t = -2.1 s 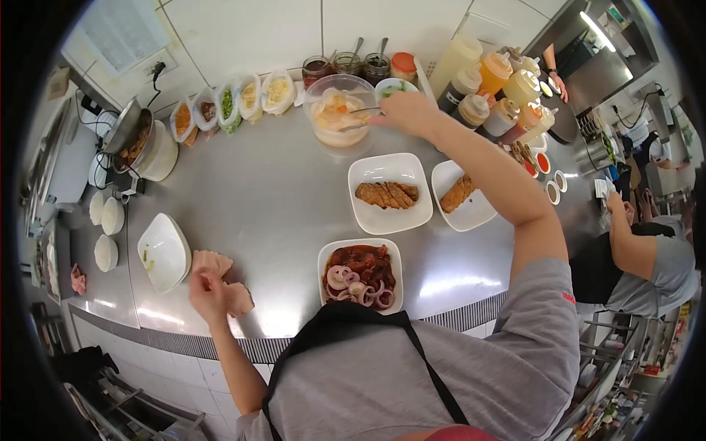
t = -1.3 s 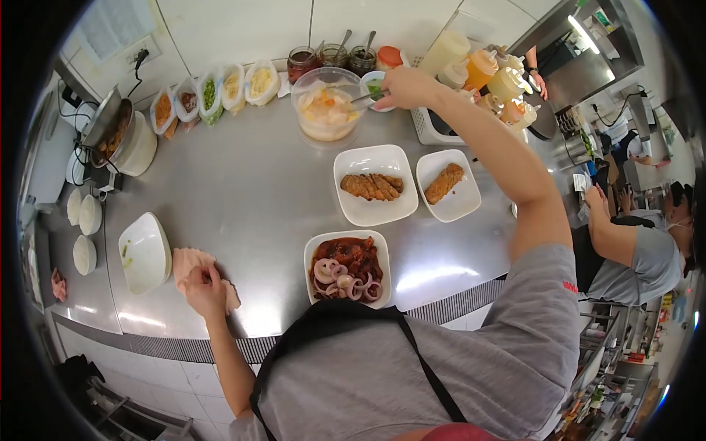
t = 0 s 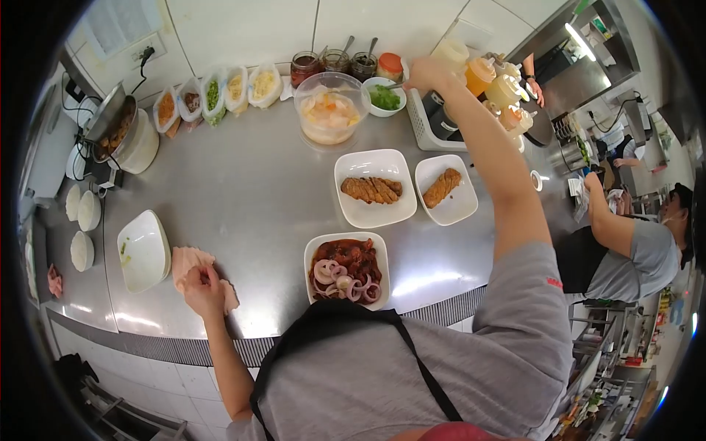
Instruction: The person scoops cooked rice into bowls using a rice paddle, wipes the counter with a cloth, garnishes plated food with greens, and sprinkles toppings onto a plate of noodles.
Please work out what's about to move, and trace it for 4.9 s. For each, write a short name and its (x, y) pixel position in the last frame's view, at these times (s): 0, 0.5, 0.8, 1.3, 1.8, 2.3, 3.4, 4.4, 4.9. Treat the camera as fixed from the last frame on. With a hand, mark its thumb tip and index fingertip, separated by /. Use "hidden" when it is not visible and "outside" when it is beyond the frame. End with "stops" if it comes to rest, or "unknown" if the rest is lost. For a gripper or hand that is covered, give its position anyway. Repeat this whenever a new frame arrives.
metal tongs: (399, 85) (410, 66) (401, 72) (399, 79) (397, 86) (396, 84) (396, 112) (422, 121) (440, 93)
pink wiping cloth: (203, 276) (202, 276) (202, 276) (202, 277) (202, 276) (202, 276) (202, 275) (183, 263) (183, 263)
left hand: (208, 262)/(207, 270) (208, 263)/(207, 272) (208, 263)/(207, 273) (207, 263)/(207, 272) (207, 264)/(206, 272) (206, 264)/(206, 273) (207, 264)/(207, 273) (388, 112)/(394, 107) (387, 104)/(385, 99)
right hand: (405, 80)/(418, 74) (420, 66)/(428, 71) (409, 73)/(418, 64) (398, 78)/(400, 77) (406, 71)/(409, 71) (410, 66)/(409, 67) (407, 110)/(411, 99) (433, 136)/(447, 133) (418, 106)/(418, 103)

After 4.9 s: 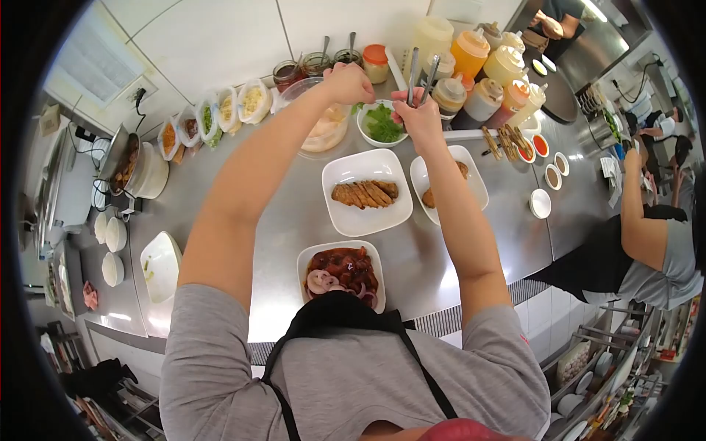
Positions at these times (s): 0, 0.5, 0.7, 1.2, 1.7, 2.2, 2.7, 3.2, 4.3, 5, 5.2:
metal tongs: (420, 79) (397, 60) (397, 59) (398, 54) (387, 59) (434, 74) (500, 136) (484, 152) (402, 117) (378, 89) (373, 88)
pink wiping cloth: (196, 285) (196, 285) (196, 285) (196, 285) (196, 285) (196, 285) (196, 285) (196, 285) (196, 285) (205, 269) (194, 229)
green herb sprig: (359, 107) (366, 101) (367, 100) (368, 99) (367, 112) (355, 151) (358, 203) (363, 196) stops
green herb sprig: hidden hidden hidden hidden hidden (407, 115) (457, 180) (446, 180) stops
left hand: (368, 101)/(367, 96) (375, 90)/(372, 88) (376, 88)/(373, 88) (378, 88)/(380, 82) (371, 95)/(367, 91) (367, 135)/(362, 128) (369, 186)/(373, 183) (360, 175)/(363, 162) (240, 249)/(234, 235) (221, 275)/(205, 263) (206, 232)/(194, 221)
right hand: (397, 98)/(398, 95) (387, 91)/(393, 81) (384, 91)/(391, 79) (382, 88)/(390, 75) (387, 88)/(395, 80) (411, 98)/(422, 89) (467, 167)/(479, 161) (452, 172)/(465, 170) (399, 103)/(394, 92) (386, 128)/(389, 129) (383, 120)/(386, 119)

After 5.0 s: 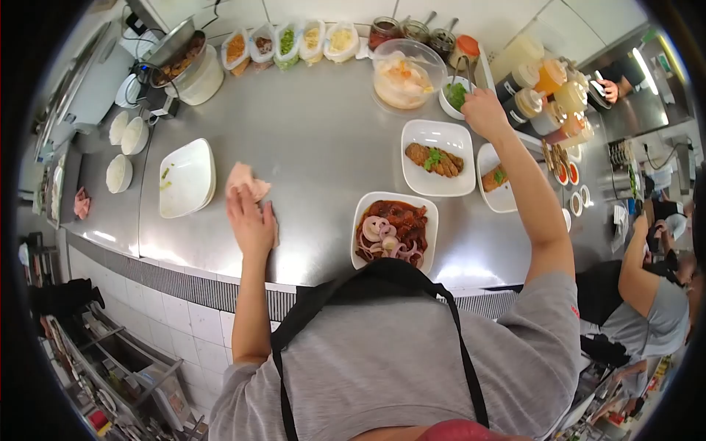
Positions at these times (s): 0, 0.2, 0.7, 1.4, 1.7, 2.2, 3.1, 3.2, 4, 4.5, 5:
pink wiping cloth: (248, 187) (248, 142) (339, 74) (299, 290) (245, 306) (284, 259) (517, 196) (510, 196) (503, 202) (535, 223) (504, 240)
white dish of red meat with onion rings: (394, 233) (394, 233) (394, 233) (391, 232) (390, 226) (314, 158) stops
left hand: (260, 200)/(246, 183) (256, 150)/(247, 135) (335, 75)/(337, 70) (284, 290)/(289, 288) (236, 303)/(236, 302) (285, 265)/(297, 244) (368, 254)/(374, 249) (408, 259)/(412, 255) (496, 204)/(493, 214) (470, 238)/(474, 237) (360, 269)/(365, 265)
right hand: (470, 110)/(471, 111) (469, 102)/(471, 103) (483, 163)/(487, 151) (444, 248)/(436, 238) (432, 254)/(421, 242) (297, 263)/(301, 239) (526, 193)/(525, 195) (516, 192)/(516, 193) (516, 191)/(519, 190) (527, 229)/(533, 218) (424, 315)/(420, 311)

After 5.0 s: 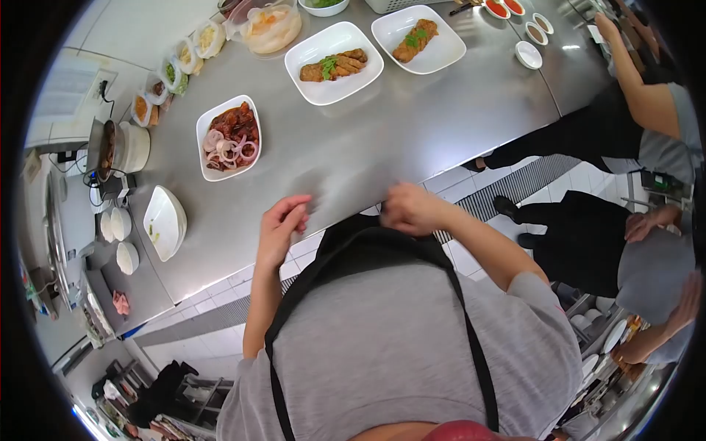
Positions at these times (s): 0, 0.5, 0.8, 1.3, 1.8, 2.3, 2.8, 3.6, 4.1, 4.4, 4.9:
pink wiping cloth: (458, 97) (425, 136) (325, 194) (227, 302) (172, 252) (305, 203) (357, 157) (357, 157) (357, 157) (357, 157) hidden
stack of white square dishes with green scraps: (164, 223) (164, 223) (162, 225) (149, 249) (172, 312) (216, 245) (261, 277) (371, 327) (464, 333) (521, 355) (581, 332)
left hand: (300, 205)/(307, 198) (173, 273)/(174, 266) (165, 244)/(176, 232) (162, 273)/(163, 259) (183, 336)/(180, 319) (206, 278)/(213, 255) (245, 310)/(257, 285) (350, 362)/(355, 332) (440, 350)/(450, 330) (512, 364)/(518, 349) (576, 338)/(577, 329)
right hand: (409, 219)/(402, 217) (417, 158)/(414, 149) (335, 209)/(325, 196) (238, 297)/(230, 295) (190, 259)/(167, 265) (300, 194)/(304, 184) (415, 250)/(516, 194) unknown

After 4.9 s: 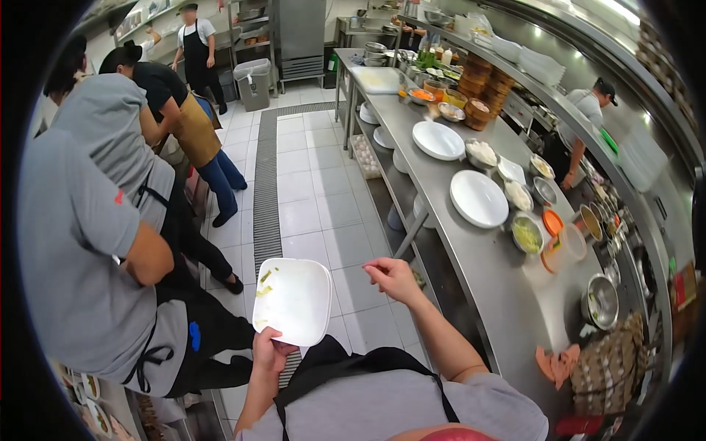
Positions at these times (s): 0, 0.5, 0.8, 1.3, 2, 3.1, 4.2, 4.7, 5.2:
stack of white square dishes with green scraps: (292, 301) (314, 162) (320, 126) (279, 105) (256, 83) (264, 83) (318, 158) (363, 270) (387, 440)
bamboo steamer of rolls on a white plate: hidden (366, 16) (366, 16) (366, 16) (366, 16) (290, 37) (240, 175) (259, 304) outside
left hand: (277, 327)/(283, 312) (297, 175)/(301, 172) (305, 137)/(308, 137) (274, 111)/(275, 114) (256, 86)/(256, 89) (268, 87)/(263, 92) (333, 151)/(331, 167) (377, 249)/(379, 273) (397, 411)/(398, 422)
right hand: (367, 266)/(364, 266) (377, 169)/(375, 172) (389, 124)/(388, 126) (332, 52)/(330, 54) (317, 38)/(316, 45) (306, 53)/(303, 55) (224, 151)/(225, 159) (229, 281)/(234, 291) outside

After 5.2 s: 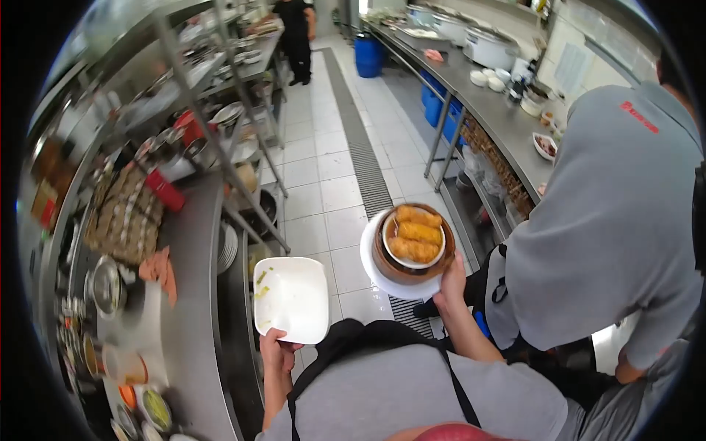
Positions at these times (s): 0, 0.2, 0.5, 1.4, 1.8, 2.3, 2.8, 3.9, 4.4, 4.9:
stack of white square dishes with green scraps: (291, 299) (297, 228) (342, 136) (470, 100) (496, 109) (509, 109) stops
bamboo steamer of rolls on a white plate: (410, 246) (414, 188) (461, 150) (551, 172) stops
left hand: (281, 330)/(283, 311) (285, 253)/(289, 244) (325, 146)/(331, 147) (458, 95)/(459, 100) (487, 105)/(488, 109) (505, 106)/(504, 116) (540, 114)/(540, 115) (606, 183)/(606, 183) stops
right hand: (448, 250)/(443, 241) (450, 199)/(446, 192) (487, 171)/(487, 168) (561, 195)/(562, 199) (597, 172)/(599, 174) (604, 192)/(605, 195) (607, 184)/(609, 188) (610, 181)/(611, 180) (611, 182)/(612, 183) (611, 186)/(611, 187)

